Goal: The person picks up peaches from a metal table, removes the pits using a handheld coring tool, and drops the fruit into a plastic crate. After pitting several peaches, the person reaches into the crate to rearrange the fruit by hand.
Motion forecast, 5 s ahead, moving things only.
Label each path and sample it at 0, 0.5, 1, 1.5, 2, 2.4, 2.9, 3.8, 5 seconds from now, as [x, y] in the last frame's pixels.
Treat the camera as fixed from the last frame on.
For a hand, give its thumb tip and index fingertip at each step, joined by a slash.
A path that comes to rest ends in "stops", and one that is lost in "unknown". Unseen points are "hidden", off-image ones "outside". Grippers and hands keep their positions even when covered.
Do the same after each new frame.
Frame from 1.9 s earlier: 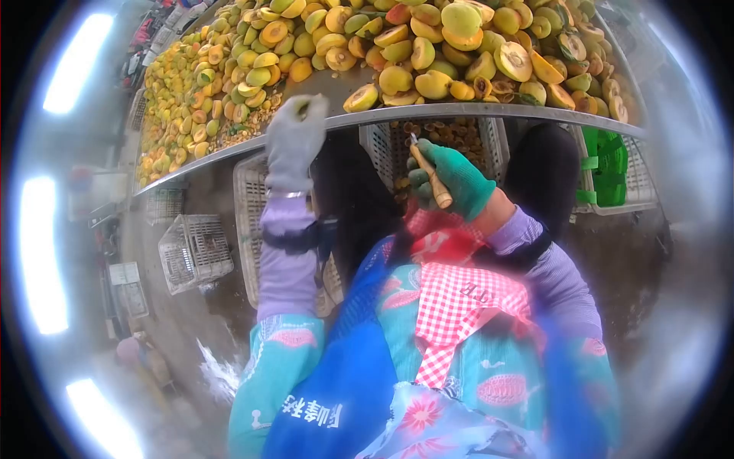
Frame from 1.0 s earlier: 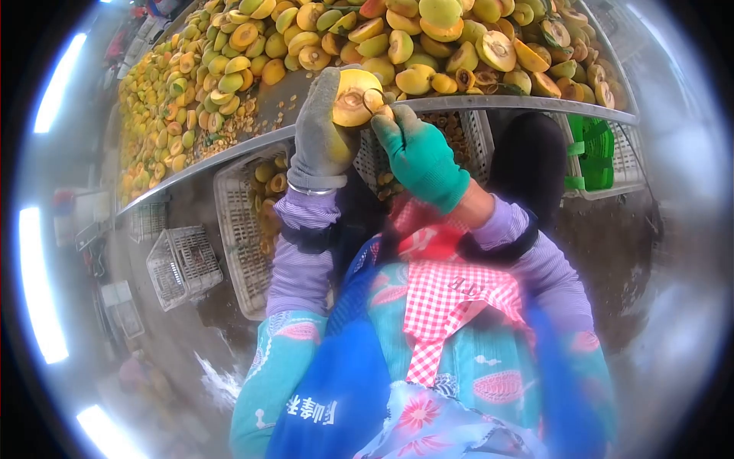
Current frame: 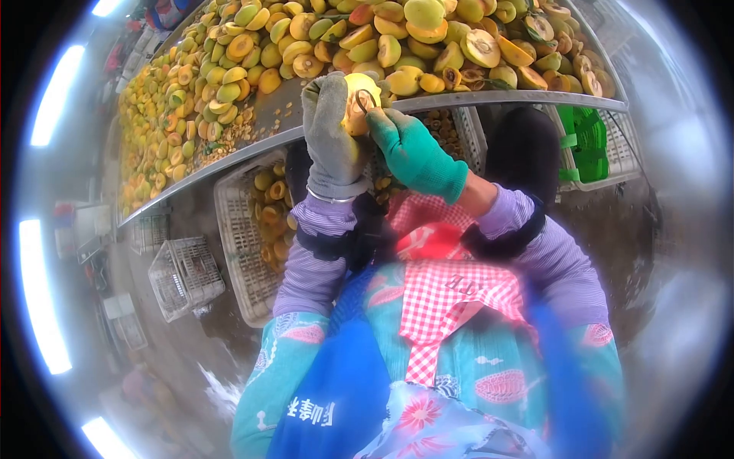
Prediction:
wooden-handled coring tool: [368, 107] [378, 108] [408, 159] [413, 184] [399, 121] [436, 160] [394, 159] [394, 116] [374, 138]
yellow peach half: [360, 101] [374, 98] [388, 98] [404, 116] [396, 88] [348, 98] hidden hidden hidden
left hand: [369, 94]/[358, 79] [360, 80]/[372, 73] [387, 60]/[396, 70] [430, 88]/[427, 94] [386, 49]/[400, 57] [360, 84]/[364, 79] [266, 222]/[263, 216] [247, 261]/[246, 255] [268, 82]/[259, 76]
right hand: [368, 116]/[372, 136] [383, 109]/[376, 139] [388, 106]/[382, 148] [386, 123]/[377, 150] [391, 120]/[400, 132] [415, 115]/[417, 155] [375, 121]/[380, 147] [366, 93]/[385, 87] [355, 118]/[361, 132]

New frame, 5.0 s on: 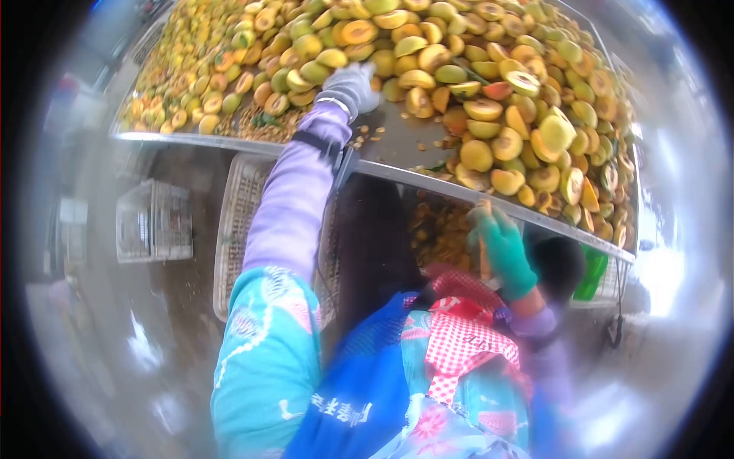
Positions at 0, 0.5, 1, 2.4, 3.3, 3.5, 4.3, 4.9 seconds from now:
wooden-handled coring tool: [484, 235] [466, 191] [485, 197] [512, 271] [486, 263] [520, 229] [506, 214] [519, 270]
yellow peach half: hidden [440, 161] [494, 188] [512, 219] hidden hidden hidden hidden
yellow peach half: hidden hidden hidden hidden hidden [491, 153] [517, 205] [523, 223]
left hand: [374, 92]/[364, 78] [436, 138]/[451, 127] [488, 151]/[504, 166] [539, 195]/[524, 222] [494, 170]/[486, 150] [498, 154]/[498, 140] [521, 173]/[530, 186] [555, 194]/[539, 224]
right hand: [479, 210]/[471, 219] [465, 196]/[467, 202] [488, 203]/[475, 210] [522, 231]/[508, 256] [494, 238]/[476, 255] [523, 230]/[503, 237] [509, 222]/[492, 223] [531, 229]/[522, 257]

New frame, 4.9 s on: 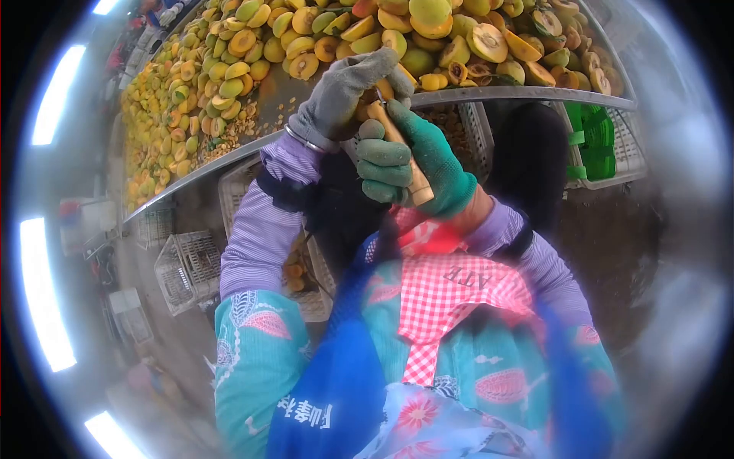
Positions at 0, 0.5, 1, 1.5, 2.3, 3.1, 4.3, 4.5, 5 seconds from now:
wooden-handled coring tool: [398, 147] [416, 166] [421, 113] [373, 104] [383, 111] [388, 151] [402, 111] [399, 116] [400, 123]
yellow peach half: hidden [373, 91] [364, 90] [351, 76] [381, 96] [339, 94] hidden hidden hidden
left hand: [388, 49]/[403, 88] [261, 125]/[262, 128] [363, 94]/[357, 77] [349, 72]/[353, 66] [370, 79]/[385, 77] [315, 62]/[342, 61] [398, 79]/[399, 71] [386, 73]/[400, 75] [395, 72]/[406, 84]
right hand: [391, 98]/[380, 130] [404, 133]/[393, 157] [417, 96]/[406, 121] [374, 104]/[381, 113] [378, 114]/[373, 131] [379, 104]/[377, 144] [398, 113]/[399, 122] [397, 117]/[402, 127] [396, 120]/[387, 139]

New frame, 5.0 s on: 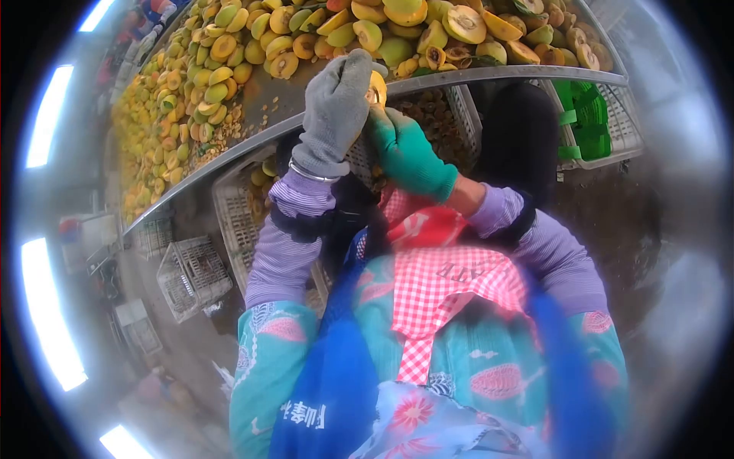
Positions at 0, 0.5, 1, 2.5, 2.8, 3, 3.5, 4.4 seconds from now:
wooden-handled coring tool: [376, 111] [395, 144] [362, 152] [347, 71] [346, 79] [364, 116] [405, 96] [345, 117]
yellow peach half: [375, 91] [384, 87] [314, 93] hidden hidden hidden hidden hidden
yellow peach half: hidden hidden hidden [340, 57] [338, 65] [346, 71] [395, 47] [316, 66]
left hand: [363, 60]/[378, 72] [386, 51]/[396, 74] [277, 76]/[319, 67] [341, 43]/[345, 37] [326, 39]/[346, 39] [325, 41]/[353, 54] [389, 1]/[407, 28] [270, 43]/[321, 40]
right hand: [370, 109]/[365, 129] [383, 94]/[371, 128] [351, 109]/[350, 153] [341, 75]/[356, 84] [342, 79]/[354, 95] [345, 85]/[346, 117] [384, 44]/[367, 84] [335, 70]/[329, 110]

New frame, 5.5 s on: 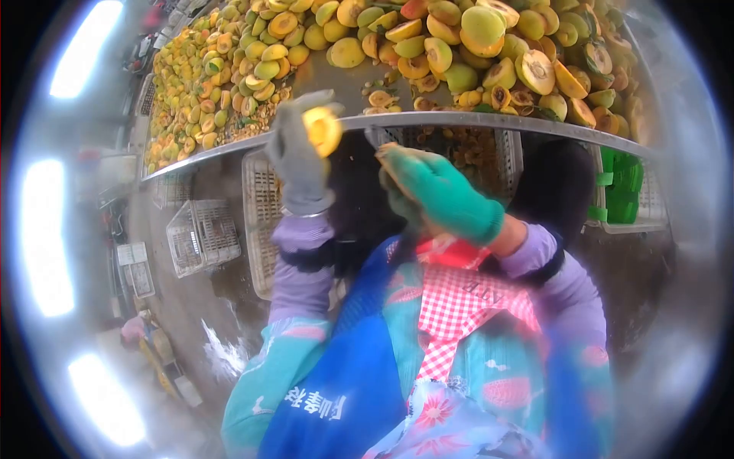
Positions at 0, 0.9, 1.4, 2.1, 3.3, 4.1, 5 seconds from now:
wooden-handled coring tool: [390, 158] [405, 107] [412, 116] [425, 121] [437, 123] [456, 167] [447, 189]
yellow peach half: hidden [375, 86] [400, 102] [424, 109] hidden hidden hidden
left hand: [308, 110]/[321, 106] [384, 86]/[377, 58] [407, 96]/[403, 71] [408, 75]/[427, 77] [416, 63]/[445, 75] [445, 61]/[470, 78] [280, 120]/[289, 119]
right hand: [394, 146]/[390, 183] [400, 117]/[417, 119] [406, 124]/[420, 132] [423, 125]/[416, 142] [431, 132]/[429, 138] [461, 113]/[444, 146] [439, 155]/[427, 184]

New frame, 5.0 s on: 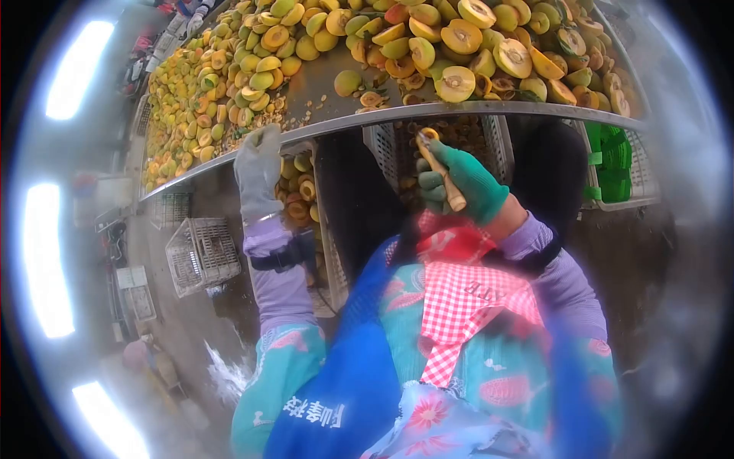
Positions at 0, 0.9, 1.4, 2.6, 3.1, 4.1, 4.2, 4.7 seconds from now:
wooden-handled coring tool: [439, 171] [400, 110] [402, 123] [414, 150] [455, 164] [429, 117] [428, 119] [432, 122]
yellow peach half: [347, 83] [381, 100] [403, 107] [404, 98] hidden hidden hidden hidden
yellow peach half: [455, 84] [455, 84] [455, 84] [455, 84] [455, 84] [414, 101] [412, 103] [429, 105]
left hand: [276, 118]/[284, 120] [382, 73]/[399, 77] [405, 65]/[421, 91] [396, 53]/[422, 82] [294, 118]/[303, 124] [418, 80]/[425, 79] [418, 83]/[422, 82] [412, 65]/[436, 85]
right hand: [428, 139]/[419, 167] [395, 113]/[399, 110] [396, 122]/[392, 126] [409, 103]/[398, 134] [446, 122]/[432, 144] [423, 121]/[427, 125] [422, 123]/[421, 125] [425, 123]/[419, 134]

